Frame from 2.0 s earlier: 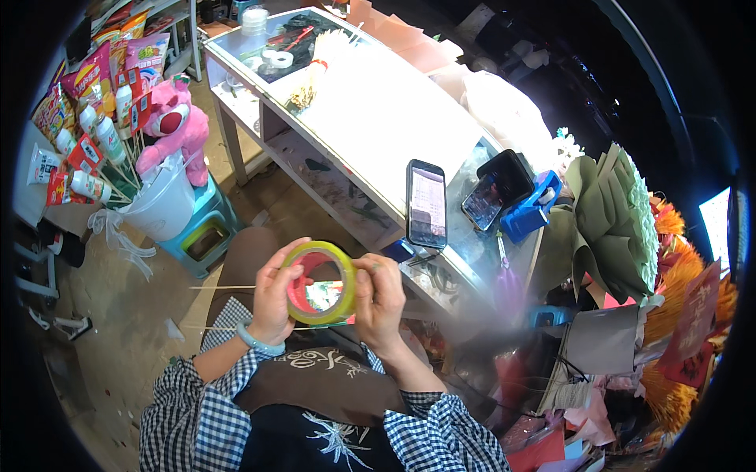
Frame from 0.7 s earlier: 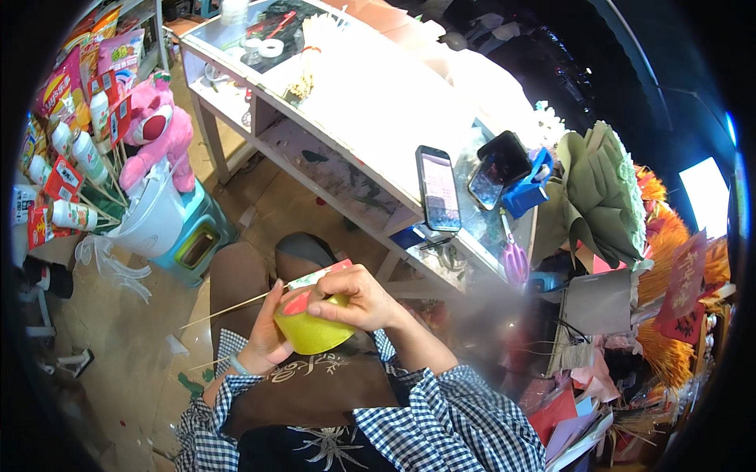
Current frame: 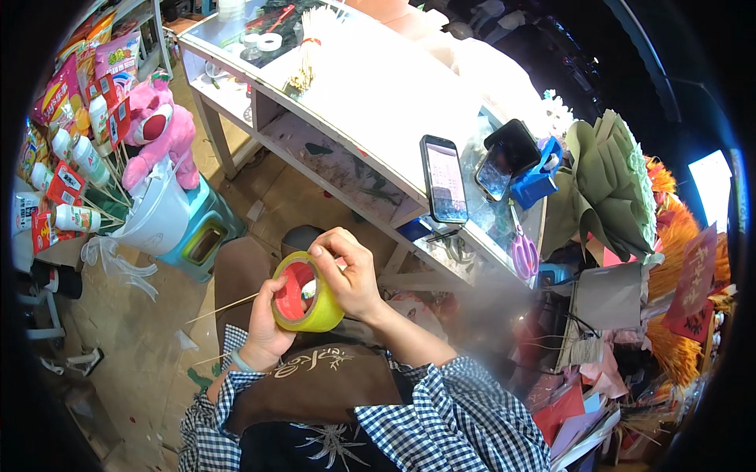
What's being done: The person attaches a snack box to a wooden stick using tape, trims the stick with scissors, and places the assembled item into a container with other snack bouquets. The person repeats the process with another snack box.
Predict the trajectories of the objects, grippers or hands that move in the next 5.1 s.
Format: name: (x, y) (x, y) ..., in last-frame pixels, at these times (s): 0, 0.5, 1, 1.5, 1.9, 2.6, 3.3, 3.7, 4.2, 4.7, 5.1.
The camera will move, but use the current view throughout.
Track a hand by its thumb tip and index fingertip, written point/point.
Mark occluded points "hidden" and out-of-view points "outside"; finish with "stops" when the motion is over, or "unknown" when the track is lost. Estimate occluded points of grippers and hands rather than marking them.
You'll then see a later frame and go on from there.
yellow tape roll: (306, 293) (286, 283) (276, 274) (319, 325) (324, 337) (323, 328) (319, 294) (309, 280) (314, 283) (332, 219) (330, 215)
left hand: (279, 278)/(296, 265) (260, 265)/(280, 254) (256, 264)/(266, 254) (299, 307)/(315, 294) (333, 354)/(331, 332) (331, 341)/(331, 322) (336, 322)/(328, 308) (325, 312)/(318, 298) (326, 313)/(323, 295) (357, 274)/(348, 251) (357, 266)/(346, 239)
right hand: (316, 250)/(316, 254) (302, 264)/(301, 250) (305, 299)/(298, 273) (312, 316)/(320, 313) (315, 325)/(317, 315) (338, 313)/(325, 303) (345, 277)/(332, 262) (323, 294)/(314, 260) (321, 305)/(311, 269) (343, 237)/(338, 207) (337, 222)/(329, 187)

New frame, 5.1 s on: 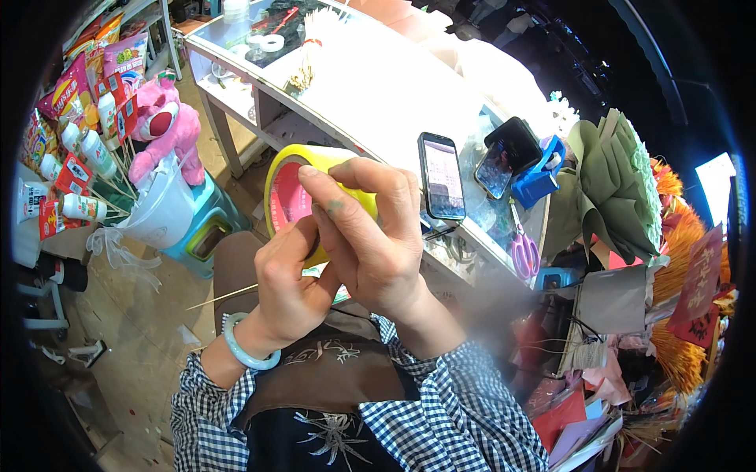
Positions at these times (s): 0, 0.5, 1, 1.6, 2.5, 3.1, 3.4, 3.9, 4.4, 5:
yellow tape roll: (317, 203) (313, 208) (305, 207) (300, 213) (300, 225) (297, 224) (297, 222) (305, 220) (305, 223) (310, 229)
left hand: (346, 256)/(334, 229) (343, 256)/(332, 231) (337, 253)/(319, 234) (329, 256)/(317, 227) (336, 261)/(314, 237) (329, 258)/(308, 237) (327, 253)/(308, 234) (320, 254)/(316, 228) (331, 267)/(320, 235) (338, 274)/(327, 234)
right hand: (323, 210)/(311, 174) (317, 205)/(306, 170) (303, 208)/(297, 175) (305, 205)/(297, 177) (321, 201)/(316, 175) (321, 205)/(314, 170) (327, 206)/(322, 178) (297, 220)/(299, 203) (298, 218)/(300, 202) (312, 224)/(310, 207)

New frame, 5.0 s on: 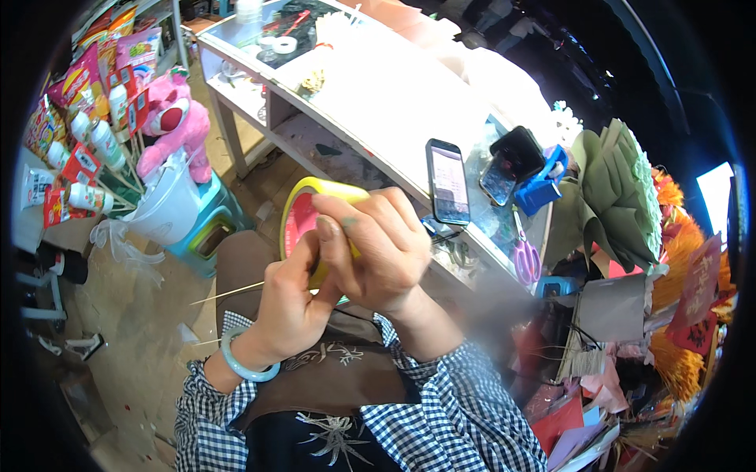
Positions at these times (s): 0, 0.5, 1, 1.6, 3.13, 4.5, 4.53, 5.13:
yellow tape roll: (324, 227) (316, 222) (328, 223) (323, 226) (319, 225) (316, 229) (314, 227) (303, 218)
left hand: (348, 272)/(339, 233) (359, 265)/(345, 227) (368, 263)/(355, 230) (354, 263)/(342, 234) (344, 259)/(335, 234) (341, 259)/(331, 236) (340, 259)/(330, 235) (327, 251)/(313, 214)
right hand: (327, 221)/(327, 205) (364, 216)/(357, 189) (372, 212)/(366, 190) (346, 221)/(341, 198) (325, 212)/(324, 199) (328, 204)/(329, 200) (328, 203)/(328, 198) (319, 206)/(316, 191)

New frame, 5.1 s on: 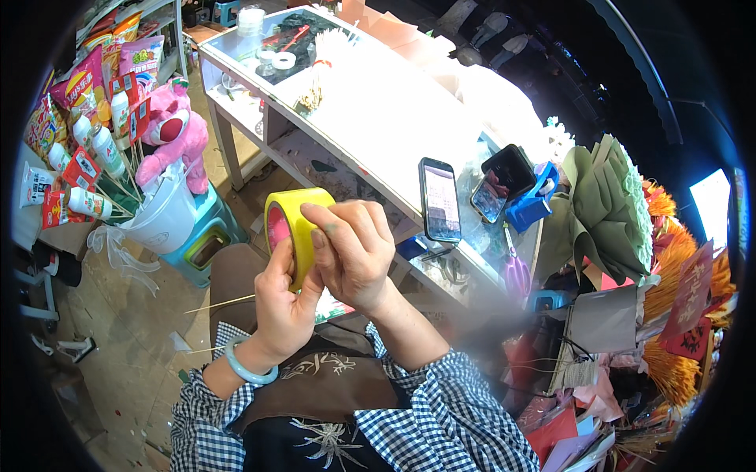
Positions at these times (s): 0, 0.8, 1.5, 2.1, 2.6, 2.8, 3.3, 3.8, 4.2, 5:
left hand: (323, 267)/(310, 231) (326, 269)/(315, 240) (336, 269)/(320, 244) (341, 271)/(322, 249) (346, 272)/(323, 253) (343, 272)/(321, 255) (344, 275)/(323, 252) (345, 276)/(329, 254) (345, 276)/(328, 247) (342, 275)/(326, 253)
right hand: (316, 225)/(314, 210) (308, 207)/(309, 201) (349, 209)/(343, 182) (365, 213)/(361, 185) (370, 220)/(370, 194) (366, 219)/(363, 193) (363, 217)/(362, 196) (369, 213)/(369, 196) (367, 237)/(364, 219) (364, 246)/(369, 239)

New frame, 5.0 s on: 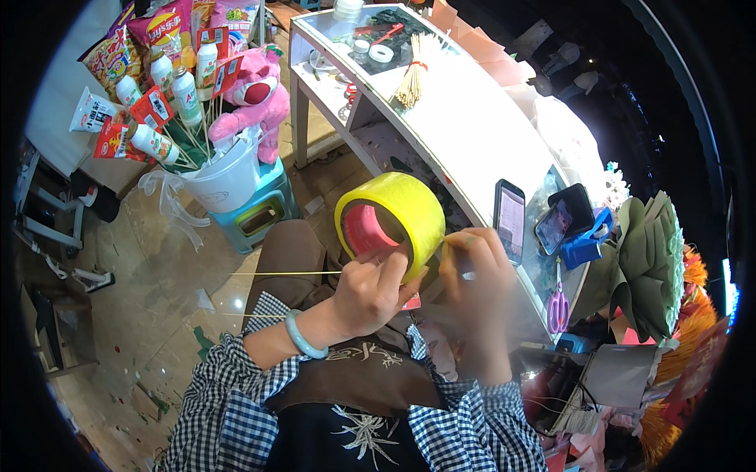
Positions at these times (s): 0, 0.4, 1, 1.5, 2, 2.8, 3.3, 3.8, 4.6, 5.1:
yellow tape roll: (390, 224) (384, 222) (387, 206) (385, 211) (374, 183) (383, 203) (385, 198) (393, 218) (389, 278) (387, 338)
strip of clear tape: hidden hidden hidden hidden hidden hidden hidden hidden (409, 233) (373, 244)
left hand: (416, 273)/(409, 249) (412, 265)/(404, 247) (417, 249)/(401, 220) (409, 255)/(397, 224) (414, 226)/(391, 196) (412, 244)/(397, 205) (405, 232)/(379, 184) (397, 237)/(379, 194) (403, 227)/(411, 235) (364, 229)/(369, 238)
right hand: (446, 250)/(454, 245) (439, 240)/(445, 228) (428, 256)/(430, 249) (425, 245)/(428, 240) (392, 266)/(393, 247) (416, 264)/(418, 244) (417, 284)/(419, 261) (421, 275)/(417, 254) (391, 302)/(408, 258) (387, 336)/(399, 304)

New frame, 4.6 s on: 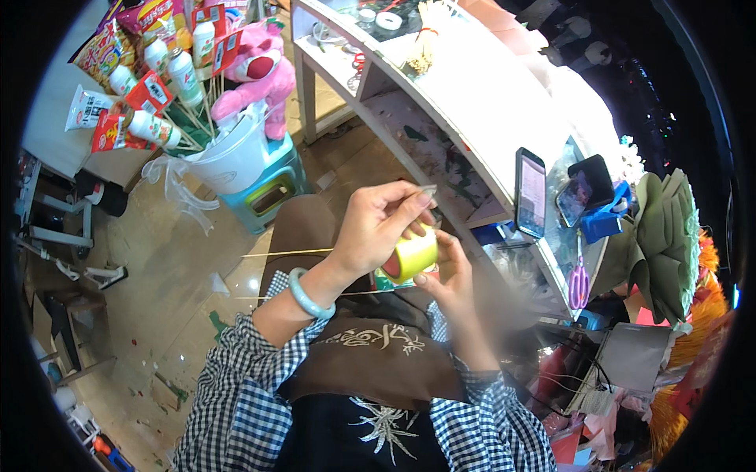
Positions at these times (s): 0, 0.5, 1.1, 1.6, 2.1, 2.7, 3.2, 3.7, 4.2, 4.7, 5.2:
yellow tape roll: (409, 253) (408, 316) (543, 329) (589, 270) stops
red and green snack box with wooden sticks: (393, 278) (393, 278) (393, 278) (393, 278) (393, 278) (417, 271) (415, 251) (415, 259) stops
strip of clear tape: (430, 203) (390, 217) (370, 193) (431, 266) (411, 279) (432, 277) (396, 267) (403, 269) (405, 271) (410, 290) (411, 286)
left hand: (424, 198)/(432, 206) (380, 201)/(385, 211) (363, 177)/(371, 187) (428, 249)/(435, 247) (408, 245)/(412, 247) (389, 304)/(391, 242) (390, 285)/(379, 243) (388, 292)/(385, 231) (386, 263)/(388, 263) (373, 239)/(369, 251) (398, 275)/(404, 266)
right hand: (412, 278)/(428, 230) (407, 313)/(420, 279) (565, 325)/(576, 304) (574, 268)/(593, 254) (416, 287)/(410, 285) (464, 280)/(459, 282) (407, 264)/(403, 262) (415, 270)/(414, 273) (422, 275)/(420, 277) (425, 286)/(428, 293) (421, 284)/(420, 293)

